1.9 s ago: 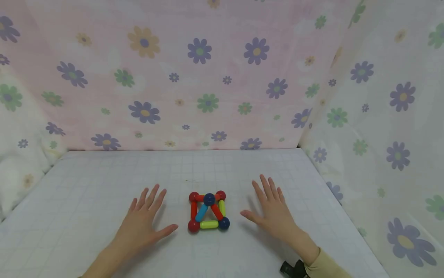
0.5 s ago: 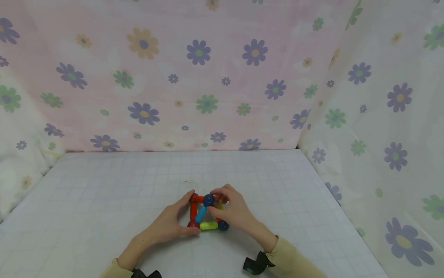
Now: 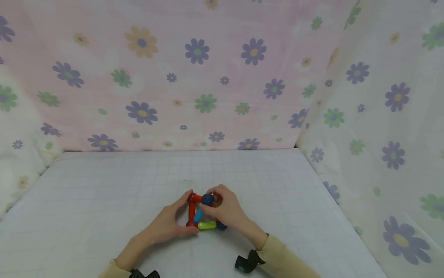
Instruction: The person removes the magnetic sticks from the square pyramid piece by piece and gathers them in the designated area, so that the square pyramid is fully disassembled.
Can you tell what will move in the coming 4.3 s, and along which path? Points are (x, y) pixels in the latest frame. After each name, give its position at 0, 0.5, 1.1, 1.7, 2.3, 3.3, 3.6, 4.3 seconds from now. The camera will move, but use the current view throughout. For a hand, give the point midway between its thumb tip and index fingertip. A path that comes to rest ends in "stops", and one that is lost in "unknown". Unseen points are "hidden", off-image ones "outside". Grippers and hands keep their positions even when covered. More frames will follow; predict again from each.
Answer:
dark blue magnetic ball: (207, 199) (208, 199) (207, 199) (208, 199) (216, 199) (233, 195) (235, 196) (239, 191)
right hand: (207, 203) (206, 204) (207, 203) (206, 204) (213, 203) (233, 198) (235, 199) (239, 194)

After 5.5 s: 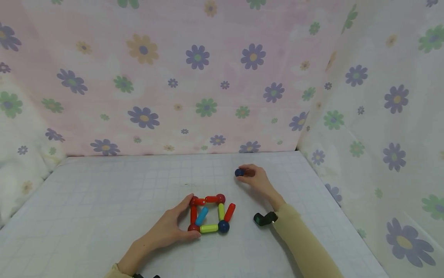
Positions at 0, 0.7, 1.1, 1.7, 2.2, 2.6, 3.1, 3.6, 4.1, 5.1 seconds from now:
right hand: (242, 174) (243, 168) (242, 168) (242, 168) (242, 168) (243, 168) (246, 172) (244, 187) (239, 196) (232, 216)

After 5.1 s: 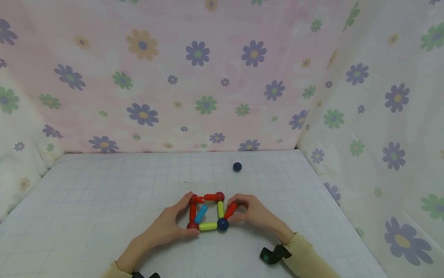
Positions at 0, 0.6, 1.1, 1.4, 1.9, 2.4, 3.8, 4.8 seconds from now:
red magnetic stick: (230, 211) (234, 213) (234, 214) (234, 214) (234, 214) (235, 215) (241, 178) (245, 174)
right hand: (231, 214) (232, 220) (232, 220) (232, 220) (231, 221) (232, 221) (237, 179) (247, 174)

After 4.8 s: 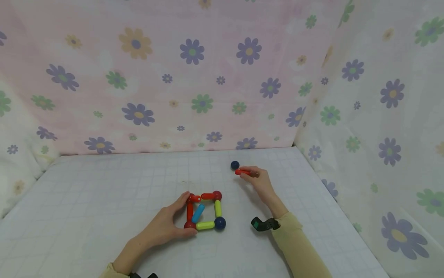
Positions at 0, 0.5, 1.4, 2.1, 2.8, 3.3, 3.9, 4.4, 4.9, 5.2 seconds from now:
right hand: (245, 172) (247, 174) (249, 174) (250, 174) (251, 174) (251, 174) (242, 168) (222, 183) (215, 194) (214, 197)

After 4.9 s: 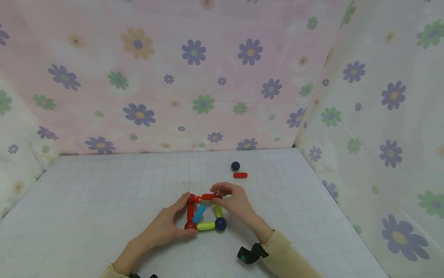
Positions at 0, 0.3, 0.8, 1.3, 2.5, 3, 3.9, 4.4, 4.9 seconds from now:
red magnetic stick: (209, 197) (208, 197) (208, 197) (208, 196) (212, 196) (216, 196) (228, 192) stops
right hand: (215, 195) (214, 197) (214, 198) (214, 197) (216, 198) (218, 197) (225, 195) stops

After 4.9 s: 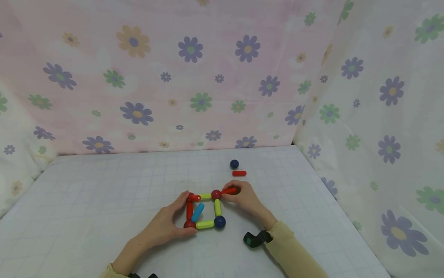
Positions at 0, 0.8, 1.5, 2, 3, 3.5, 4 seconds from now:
red magnetic stick: (230, 191) (235, 185) (245, 175) (243, 179) stops
right hand: (226, 194) (233, 186) (247, 176) (248, 179) (250, 179) (252, 175) (230, 176)

